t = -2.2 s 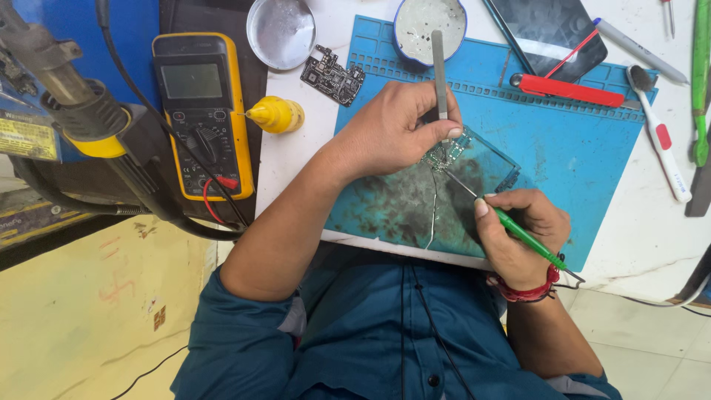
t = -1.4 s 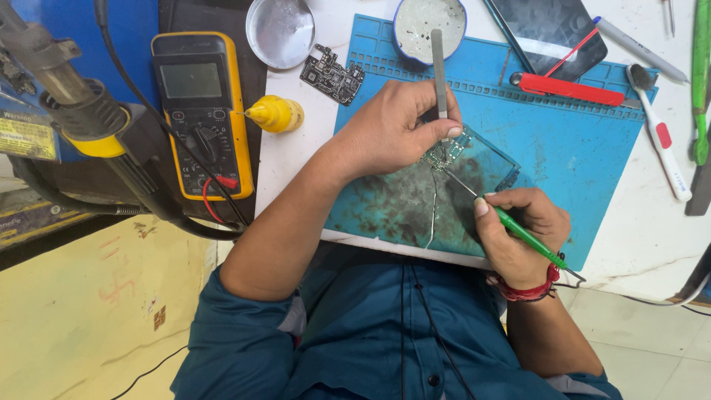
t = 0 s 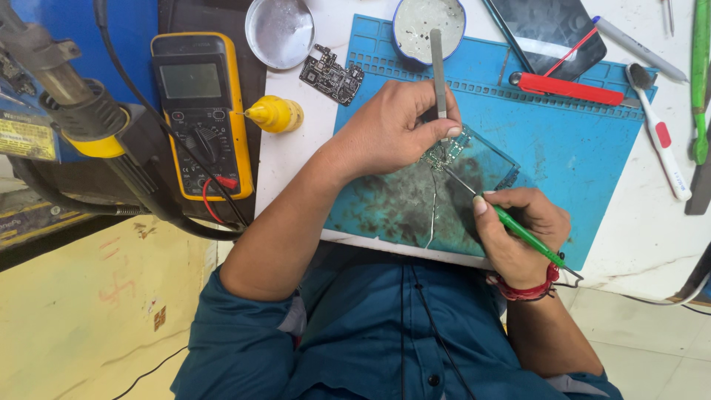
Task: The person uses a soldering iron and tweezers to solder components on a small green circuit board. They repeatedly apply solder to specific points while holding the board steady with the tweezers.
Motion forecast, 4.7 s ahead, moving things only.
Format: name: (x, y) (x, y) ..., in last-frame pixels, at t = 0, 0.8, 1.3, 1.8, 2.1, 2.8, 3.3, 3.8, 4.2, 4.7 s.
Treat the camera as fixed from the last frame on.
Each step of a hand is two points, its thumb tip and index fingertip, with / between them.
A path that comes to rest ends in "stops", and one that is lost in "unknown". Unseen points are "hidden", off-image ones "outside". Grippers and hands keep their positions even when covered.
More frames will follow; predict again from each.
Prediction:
green-handled soldering iron: (511, 224) (525, 213) (496, 200) (488, 220) (484, 227) stops
metal tweezers: (440, 87) (436, 89) (362, 127) (374, 160) (382, 161) stops
left hand: (457, 130)/(450, 126) (452, 129)/(445, 127) (409, 140)/(405, 131) (413, 162)/(410, 153) stops
right hand: (481, 200)/(491, 197) (506, 193)/(509, 175) (460, 195)/(489, 162) (475, 199)/(480, 190) (464, 208)/(475, 207) (459, 206)/(470, 205) stops

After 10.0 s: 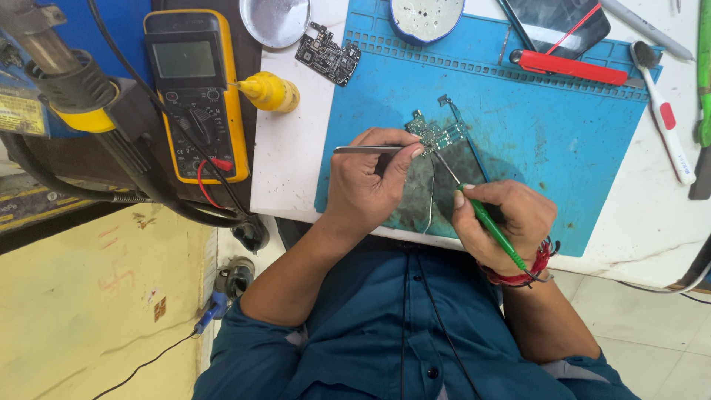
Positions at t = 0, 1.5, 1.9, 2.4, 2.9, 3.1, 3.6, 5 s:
green-handled soldering iron: (483, 213) (485, 213) (485, 213) (486, 213) (488, 216) (499, 202) (488, 199) (503, 203)
metal tweezers: (379, 150) (379, 151) (379, 151) (379, 151) (379, 150) (380, 149) (360, 92) (341, 65)
left hand: (418, 147)/(414, 140) (418, 148)/(414, 141) (419, 148)/(414, 141) (418, 147)/(413, 141) (417, 148)/(414, 142) (415, 148)/(413, 142) (405, 83)/(401, 57) (390, 64)/(387, 54)
right hand: (459, 194)/(471, 190) (462, 192)/(475, 191) (462, 193)/(474, 192) (462, 192)/(474, 191) (466, 193)/(476, 192) (479, 181)/(482, 167) (461, 180)/(474, 160) (503, 198)/(490, 158)

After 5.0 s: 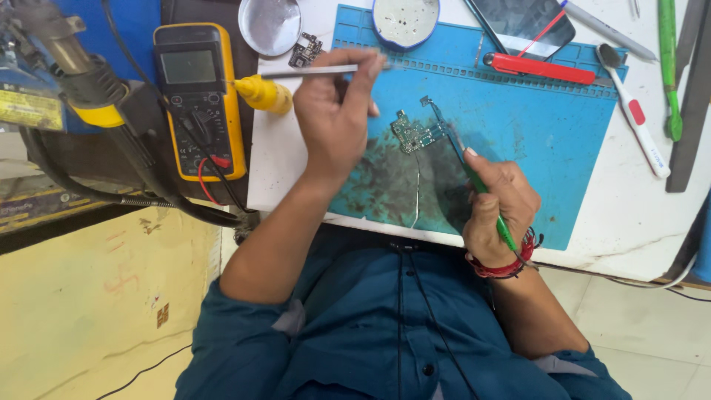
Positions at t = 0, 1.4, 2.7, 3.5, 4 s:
green-handled soldering iron: (483, 191) (468, 203) stops
metal tweezers: (331, 70) (364, 145) stops
left hand: (374, 67)/(372, 59) (398, 141)/(394, 135) stops
right hand: (482, 186)/(469, 151) (447, 185)/(456, 182) stops

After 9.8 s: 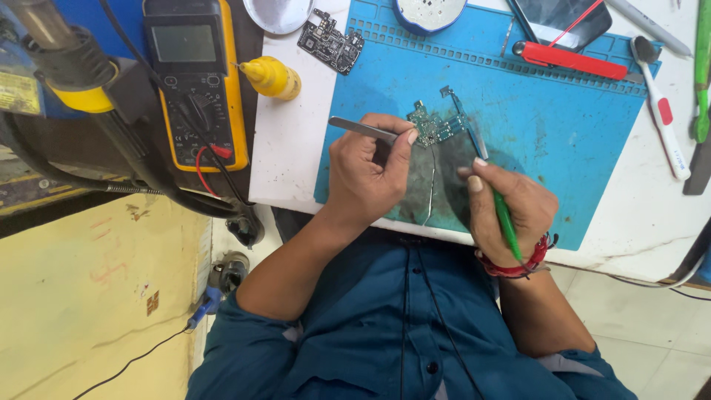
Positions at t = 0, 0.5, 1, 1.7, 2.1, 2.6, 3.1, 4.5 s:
green-handled soldering iron: (498, 198) (481, 164) (469, 137) (518, 193) (489, 211) stops
metal tweezers: (372, 131) (366, 134) (350, 138) (370, 135) (381, 135) (391, 138) stops
left hand: (412, 131)/(407, 130) (406, 133)/(402, 129) (393, 136)/(386, 121) (412, 135)/(409, 131) (419, 136)/(414, 131) (426, 138)/(420, 135) stops
right hand: (470, 177)/(475, 164) (465, 160)/(464, 130) (426, 154)/(454, 102) (500, 181)/(512, 155) (472, 193)/(483, 189) (470, 192)/(479, 190) stops

